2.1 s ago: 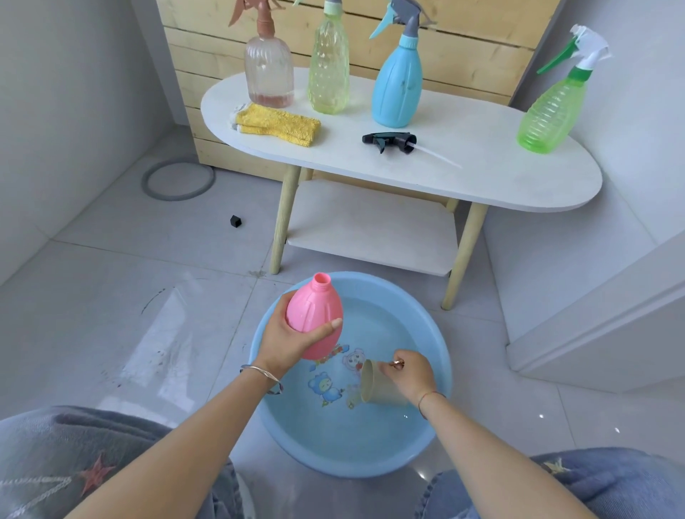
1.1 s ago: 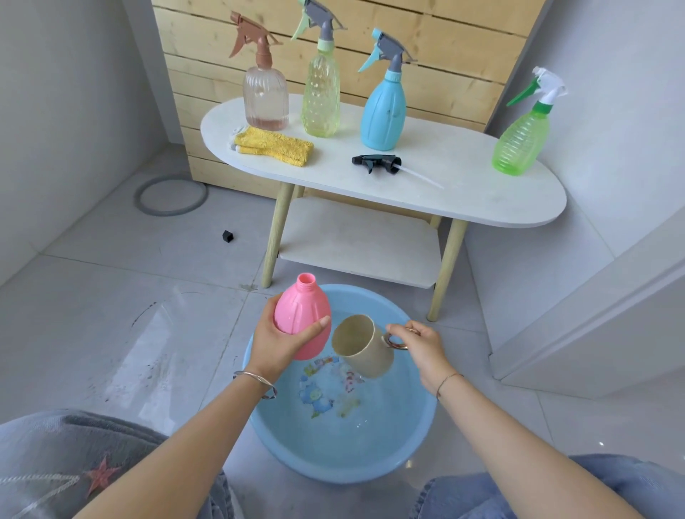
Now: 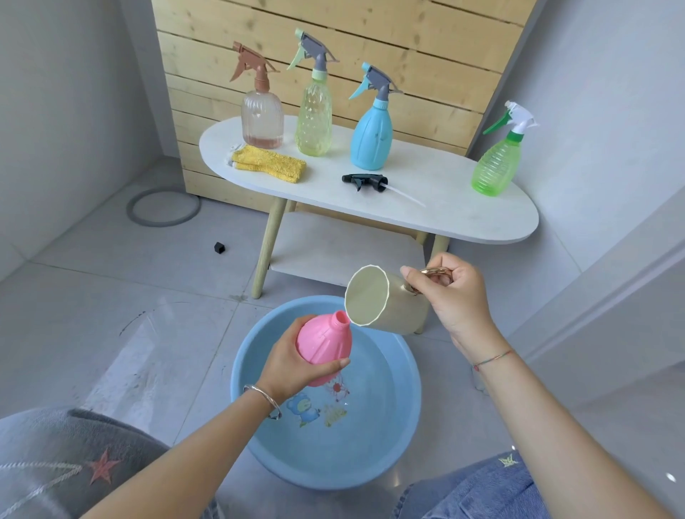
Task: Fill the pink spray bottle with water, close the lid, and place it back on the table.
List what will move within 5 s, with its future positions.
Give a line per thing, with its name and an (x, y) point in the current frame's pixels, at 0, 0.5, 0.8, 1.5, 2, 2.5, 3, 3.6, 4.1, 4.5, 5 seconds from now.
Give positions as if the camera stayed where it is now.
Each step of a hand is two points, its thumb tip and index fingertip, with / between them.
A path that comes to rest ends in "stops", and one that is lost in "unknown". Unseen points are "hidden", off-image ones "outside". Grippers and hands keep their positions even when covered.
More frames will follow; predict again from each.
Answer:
pink spray bottle body: (325, 345) (325, 347) (324, 346) (326, 349) (324, 350) (324, 350) (318, 348) (300, 335) (296, 336) (295, 333) (293, 326)
cream mug with metal ring handle: (385, 300) (382, 300) (381, 300) (379, 296) (375, 294) (369, 291) (364, 293) (371, 368) (364, 406) (355, 398) (361, 317)
left hand: (348, 362)/(324, 318) (348, 363)/(324, 320) (347, 362)/(323, 319) (347, 365)/(323, 324) (346, 366)/(322, 325) (346, 365)/(321, 325) (342, 361)/(317, 323) (325, 344)/(295, 313) (318, 343)/(291, 313) (317, 340)/(289, 310) (316, 333)/(287, 304)
right hand: (405, 269)/(436, 286) (391, 268)/(424, 283) (388, 269)/(421, 284) (383, 272)/(414, 281) (374, 275)/(404, 285) (360, 283)/(389, 284) (369, 269)/(399, 280) (379, 346)/(394, 354) (362, 391)/(374, 392) (361, 385)/(376, 387) (388, 304)/(405, 315)

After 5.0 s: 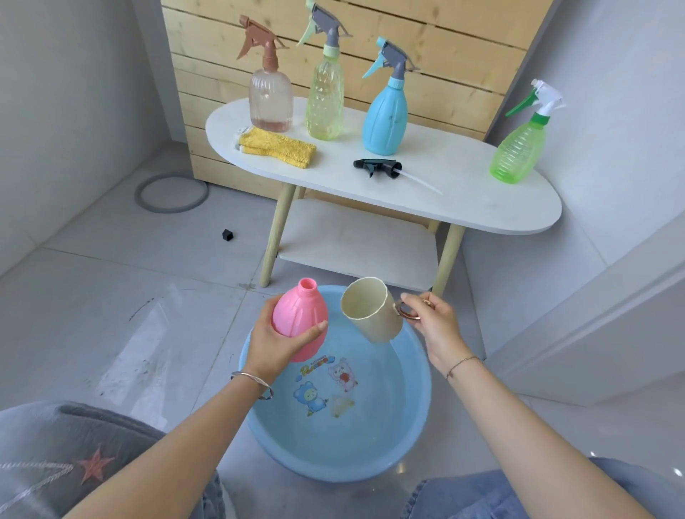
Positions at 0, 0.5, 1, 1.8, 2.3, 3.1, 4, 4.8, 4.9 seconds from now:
pink spray bottle body: (301, 318) (328, 331) (333, 335) (329, 332) (329, 332) (326, 332) (309, 326) stops
cream mug with metal ring handle: (371, 309) (399, 279) (383, 282) (377, 278) (375, 275) (361, 273) (377, 375) (365, 391) (363, 384)
left hand: (325, 326)/(295, 295) (354, 348)/(325, 306) (358, 351)/(330, 307) (354, 346)/(324, 305) (353, 346)/(323, 306) (351, 346)/(321, 307) (330, 336)/(302, 304) stops
right hand: (400, 296)/(418, 308) (433, 254)/(452, 270) (399, 259)/(432, 272) (386, 259)/(417, 269) (380, 261)/(408, 269) (356, 273)/(377, 272) (383, 357)/(399, 363) (371, 378)/(383, 382) (376, 372)/(389, 374)

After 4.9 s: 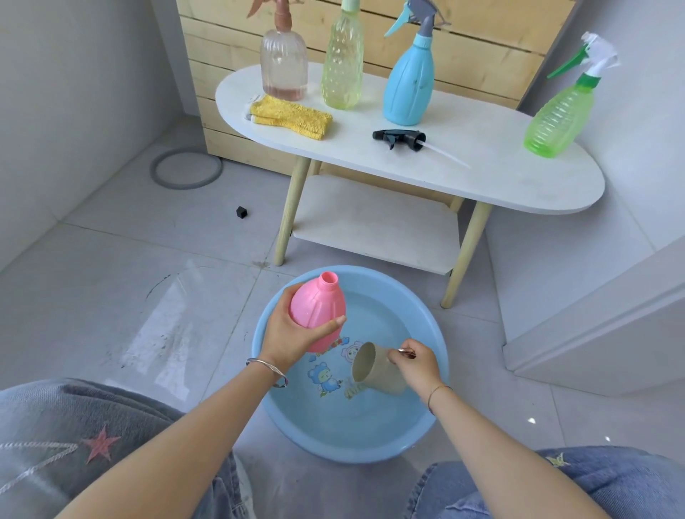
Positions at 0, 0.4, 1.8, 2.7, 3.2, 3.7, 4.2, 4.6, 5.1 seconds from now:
pink spray bottle body: (319, 310) (324, 309) (344, 318) (344, 317) (336, 307) (334, 259) (379, 130) (401, 99) (395, 97)
cream mug with metal ring handle: (378, 368) (397, 289) (392, 261) (391, 259) (418, 264) (445, 265) (545, 144) (518, 138) (510, 112)
left hand: (344, 320)/(313, 284) (354, 321)/(318, 284) (369, 335)/(339, 291) (368, 334)/(337, 291) (363, 321)/(332, 282) (364, 271)/(329, 229) (414, 127)/(369, 106) (435, 94)/(391, 76) (426, 91)/(385, 76)
right hand: (392, 356)/(405, 359) (428, 277)/(452, 290) (403, 248)/(436, 260) (396, 252)/(422, 261) (416, 262)/(439, 269) (474, 249)/(496, 268) (601, 145)/(610, 167) (562, 141)/(559, 158) (540, 108)/(558, 103)

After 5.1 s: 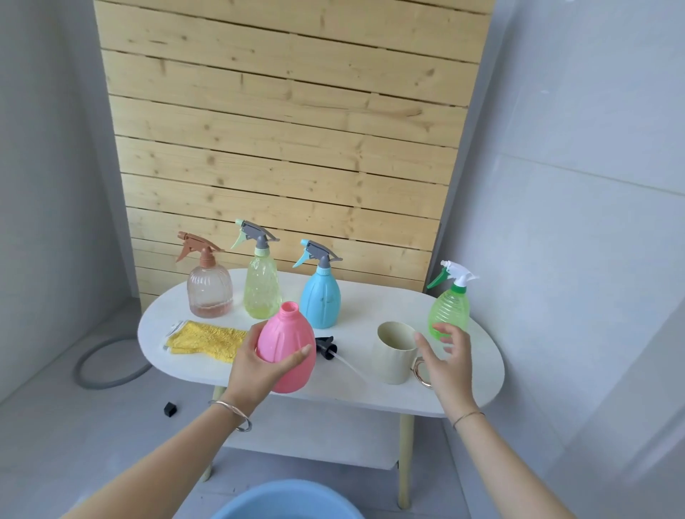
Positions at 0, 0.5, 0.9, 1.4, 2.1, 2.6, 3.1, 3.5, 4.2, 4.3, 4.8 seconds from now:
pink spray bottle body: (287, 347) (257, 341) (270, 347) (309, 346) stops
black spray head with tube: (325, 347) (314, 348) (324, 309) (341, 224) (310, 297) (309, 291) (312, 293) (327, 296) (316, 308) (311, 307) (308, 295)
left hand: (307, 351)/(282, 323) (276, 343)/(254, 320) (288, 350)/(268, 326) (327, 349)/(307, 327) (328, 351)/(305, 325) (327, 351)/(305, 330) (320, 283)/(309, 273) (311, 282)/(312, 275) (304, 271)/(322, 284) (312, 277)/(324, 284) (291, 271)/(306, 271)
right hand: (416, 335)/(429, 328) (318, 347)/(332, 346) (332, 313)/(334, 317) (339, 245)/(338, 235) (310, 315)/(314, 298) (298, 318)/(313, 306) (298, 313)/(313, 302) (332, 317)/(331, 314) (345, 293)/(325, 295) (342, 299)/(330, 293) (303, 311)/(313, 301)

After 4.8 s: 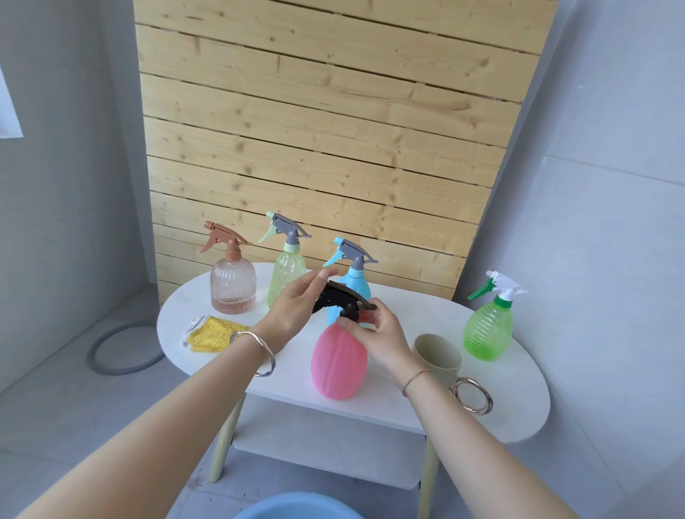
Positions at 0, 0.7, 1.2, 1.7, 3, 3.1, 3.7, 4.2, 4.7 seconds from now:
pink spray bottle body: (339, 361) (345, 361) (362, 360) (357, 365) (360, 351) (368, 326) (420, 309) (423, 315) (422, 324)
black spray head with tube: (344, 300) (349, 299) (372, 296) (366, 300) (370, 284) (382, 259) (426, 257) (425, 270) (423, 269)
left hand: (329, 273)/(345, 274) (360, 366)/(346, 329) (366, 366)/(351, 322) (373, 366)/(348, 339) (380, 353)/(358, 320) (378, 326)/(361, 300) (398, 275)/(409, 288) (400, 289)/(405, 295) (406, 284)/(403, 292)
right hand: (338, 318)/(349, 307) (342, 324)/(350, 310) (365, 324)/(368, 311) (354, 331)/(360, 319) (363, 312)/(367, 302) (375, 287)/(378, 280) (423, 278)/(426, 271) (422, 289)/(422, 281) (443, 285)/(451, 278)

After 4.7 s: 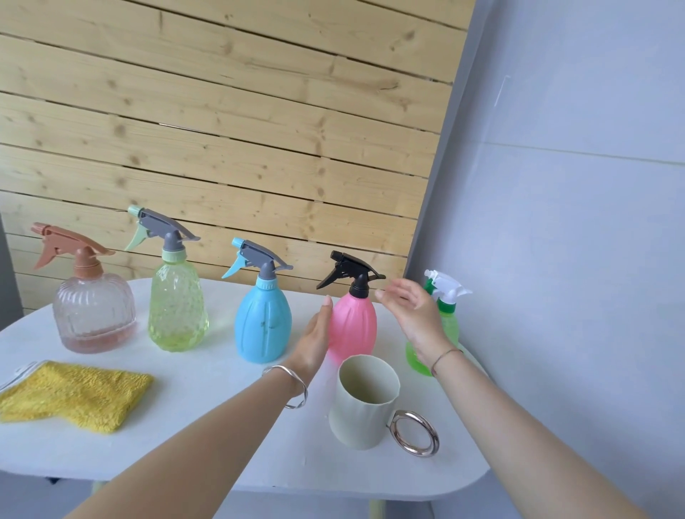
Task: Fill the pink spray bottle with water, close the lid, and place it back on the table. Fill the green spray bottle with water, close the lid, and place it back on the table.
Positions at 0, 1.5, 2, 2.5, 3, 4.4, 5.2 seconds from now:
green ribbed spray bottle body: (432, 341) (193, 413) hidden hidden hidden (115, 419) (154, 435)
white spray head with green trigger: (445, 288) hidden hidden hidden hidden (174, 298) (124, 436)
left hand: (330, 293)/(332, 303) (242, 418)/(255, 298) unknown
right hand: (376, 292)/(386, 282) (211, 133)/(224, 208) unknown

